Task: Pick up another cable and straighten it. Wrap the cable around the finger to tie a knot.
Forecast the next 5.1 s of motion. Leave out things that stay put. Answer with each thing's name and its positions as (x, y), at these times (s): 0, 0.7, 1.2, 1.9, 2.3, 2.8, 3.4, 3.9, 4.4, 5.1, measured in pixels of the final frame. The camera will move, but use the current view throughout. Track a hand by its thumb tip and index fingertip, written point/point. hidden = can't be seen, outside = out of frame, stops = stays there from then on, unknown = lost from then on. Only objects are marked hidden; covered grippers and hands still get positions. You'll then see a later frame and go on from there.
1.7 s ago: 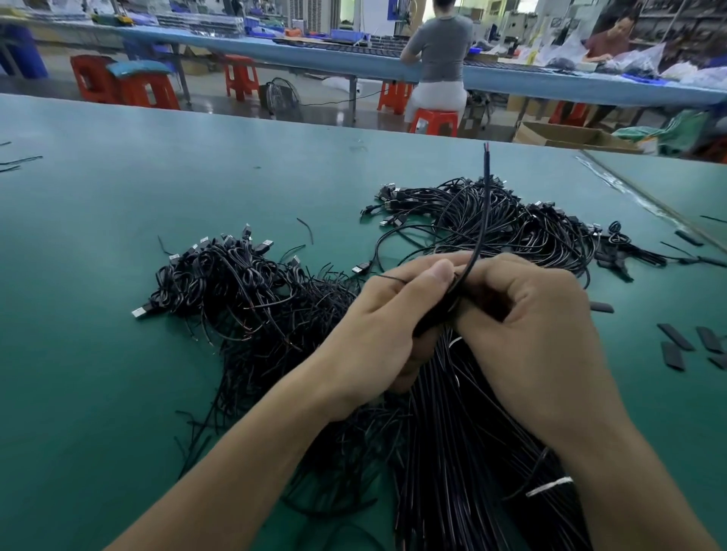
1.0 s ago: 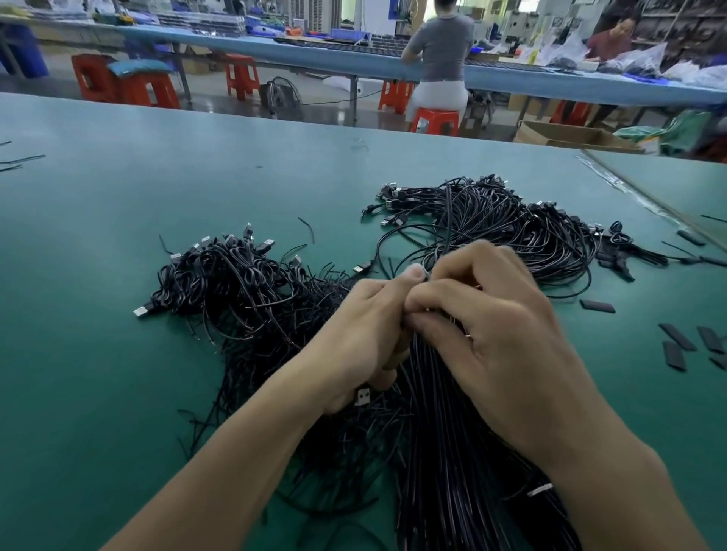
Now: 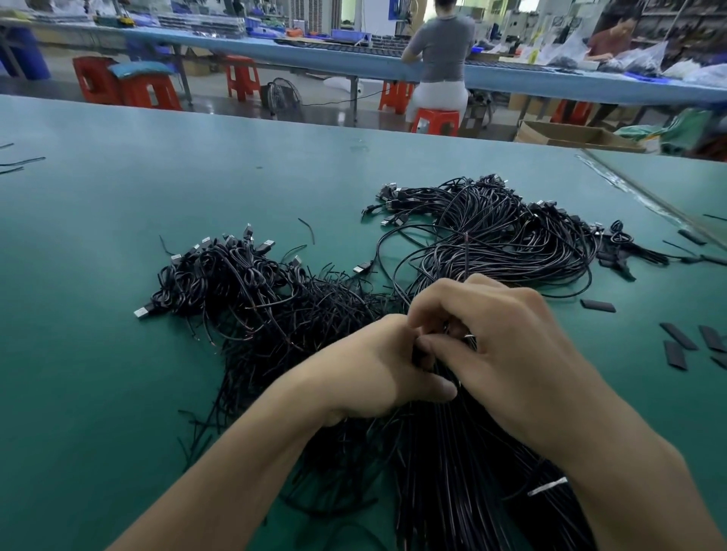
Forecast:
black USB cable: (425, 347) (453, 261) (443, 294) (416, 291) (439, 285) (461, 294) (463, 259) (420, 296) (452, 301) (432, 273)
left hand: (452, 385)/(430, 375) (453, 278)/(465, 262) (434, 264)/(456, 278) (422, 290)/(414, 273) (442, 288)/(441, 266) (435, 302)/(458, 320) (454, 303)/(437, 290) (397, 269)/(437, 260) (474, 302)/(447, 313) (424, 318)/(448, 276)
right hand: (419, 346)/(409, 333) (461, 264)/(486, 259) (446, 279)/(482, 278) (425, 291)/(459, 289) (433, 296)/(457, 299) (464, 281)/(500, 292) (466, 270)/(509, 280) (422, 297)/(463, 307) (451, 288)/(501, 302) (436, 287)/(495, 298)

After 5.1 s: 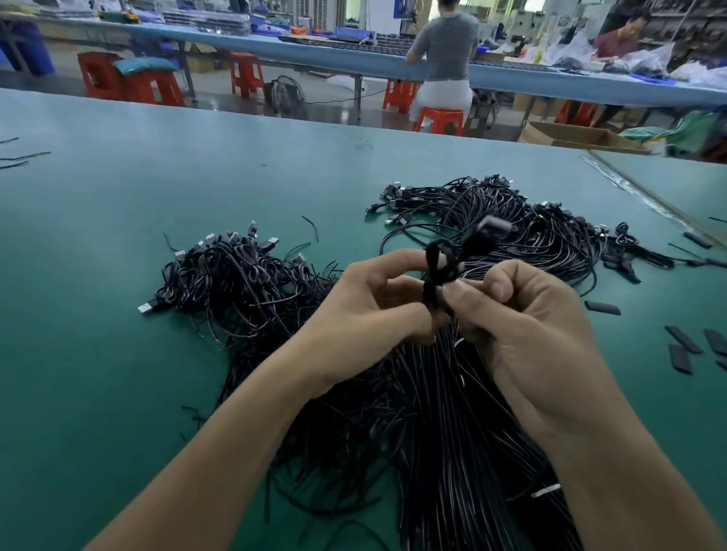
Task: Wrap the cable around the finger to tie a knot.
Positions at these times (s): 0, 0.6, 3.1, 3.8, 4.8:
black USB cable: (438, 273) (249, 215) hidden hidden hidden
black USB cable: hidden hidden (491, 342) (400, 290) (438, 218)
left hand: (430, 317)/(455, 276) (278, 209)/(272, 236) (455, 335)/(454, 312) (384, 238)/(392, 263) (405, 227)/(423, 295)
right hand: (443, 286)/(503, 298) (432, 342)/(434, 349) (451, 263)/(409, 305) (436, 334)/(419, 308) (508, 261)/(501, 274)

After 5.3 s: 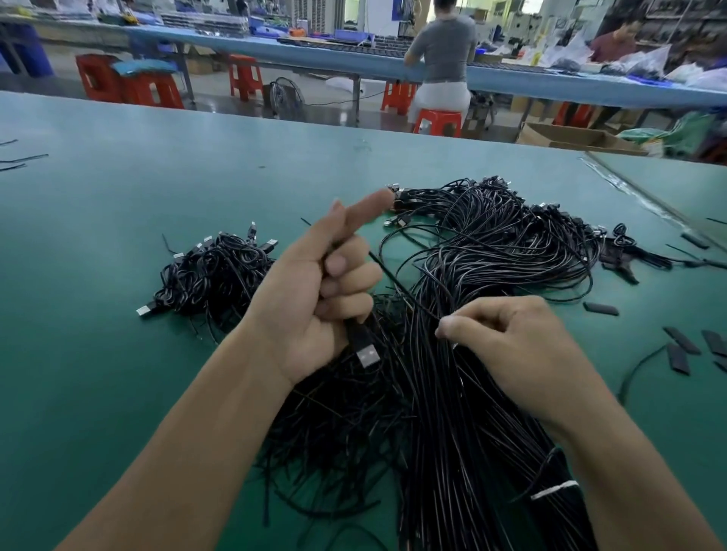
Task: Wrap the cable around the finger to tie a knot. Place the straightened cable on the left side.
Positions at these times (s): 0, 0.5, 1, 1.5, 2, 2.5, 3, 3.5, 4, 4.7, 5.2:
black USB cable: (386, 275) (365, 325) (423, 324) (402, 305) (416, 323) (367, 283) (406, 341) (393, 341) (428, 319) (345, 284) (345, 275)
left hand: (349, 202)/(399, 199) (362, 233)/(403, 238) (443, 259)/(448, 370) (402, 226)/(463, 241) (435, 283)/(461, 327) (373, 207)/(414, 215) (439, 295)/(446, 351) (436, 274)/(392, 325) (485, 349)/(459, 326) (351, 221)/(355, 285) (365, 222)/(348, 279)
right hand: (438, 321)/(435, 332) (399, 371)/(400, 384) (427, 306)/(448, 315) (412, 315)/(412, 353) (432, 308)/(441, 315) (395, 325)/(402, 365) (434, 318)/(446, 330) (441, 320)/(451, 319) (442, 287)/(451, 288) (366, 405)/(360, 376) (393, 398)/(375, 381)

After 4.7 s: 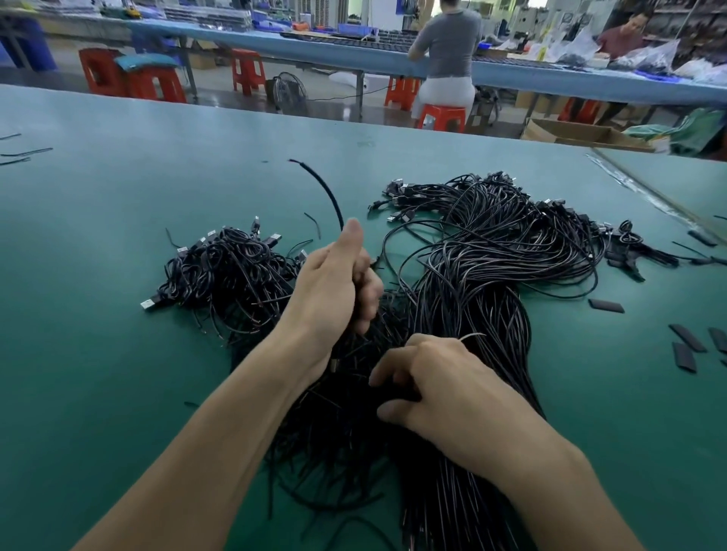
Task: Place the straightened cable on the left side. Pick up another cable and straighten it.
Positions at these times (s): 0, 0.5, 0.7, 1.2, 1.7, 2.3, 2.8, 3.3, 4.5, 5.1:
black USB cable: (350, 278) (350, 269) (353, 269) (391, 273) (417, 290) (416, 323) (423, 345) (419, 338) (451, 274) (432, 299)
left hand: (357, 215)/(360, 279) (370, 216)/(353, 273) (369, 209)/(348, 267) (395, 246)/(396, 305) (421, 262)/(464, 264) (431, 279)/(423, 340) (458, 397)/(428, 374) (442, 363)/(439, 358) (465, 292)/(463, 292) (427, 265)/(405, 271)
right hand: (370, 399)/(363, 370) (397, 392)/(379, 376) (392, 393)/(379, 383) (501, 254)/(503, 258) (436, 279)/(436, 274) (425, 316)/(420, 318) (422, 334)/(414, 335) (423, 324)/(417, 325) (464, 274)/(507, 275) (422, 307)/(468, 290)

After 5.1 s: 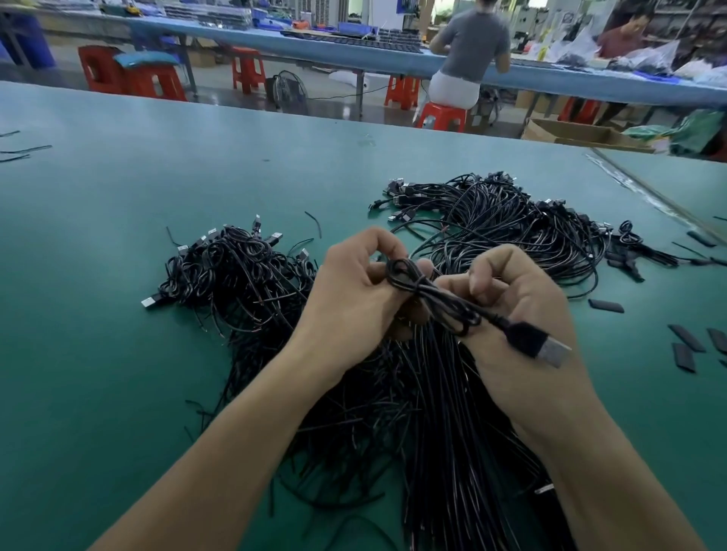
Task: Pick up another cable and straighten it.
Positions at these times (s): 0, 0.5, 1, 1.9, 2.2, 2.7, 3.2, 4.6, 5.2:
black USB cable: (434, 298) (411, 305) (455, 284) (446, 280) (453, 297) (445, 288) (439, 278) (256, 237) hidden
left hand: (429, 264)/(407, 270) (419, 240)/(406, 263) (463, 302)/(438, 297) (456, 285)/(453, 254) (453, 305)/(467, 279) (466, 312)/(426, 291) (448, 297)/(453, 289) (275, 270)/(264, 228) (338, 265)/(312, 216)
right hand: (424, 306)/(470, 289) (419, 318)/(460, 312) (464, 286)/(518, 293) (443, 302)/(497, 304) (458, 287)/(520, 293) (452, 291)/(511, 297) (446, 290)/(500, 302) (438, 341)/(437, 338) (432, 330)/(447, 335)

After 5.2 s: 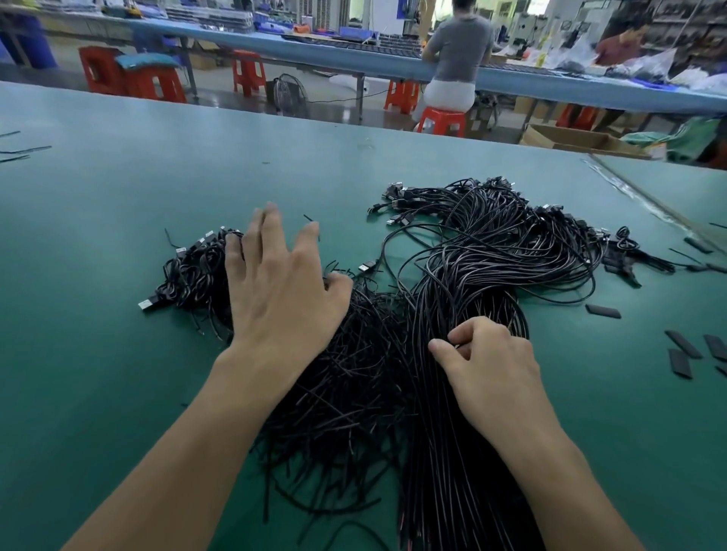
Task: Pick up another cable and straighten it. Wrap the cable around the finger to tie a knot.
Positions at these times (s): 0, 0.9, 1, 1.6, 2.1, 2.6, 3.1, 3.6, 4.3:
black USB cable: hidden (340, 341) (341, 318) (402, 261) (466, 341) (417, 358) (439, 326) (433, 265) (428, 270)
left hand: (336, 269)/(311, 219) (416, 292)/(428, 285) (366, 225)/(397, 265) (355, 198)/(300, 220) (479, 299)/(437, 341) (402, 342)/(450, 262) (425, 320)/(444, 308) (392, 228)/(357, 244) (387, 244)/(370, 280)
right hand: (430, 335)/(445, 340) (352, 373)/(347, 381) (369, 376)/(368, 387) (523, 285)/(527, 311) (394, 368)/(398, 357) (398, 324)/(383, 335) (468, 342)/(446, 375) (500, 290)/(511, 287) (465, 345)/(464, 296)

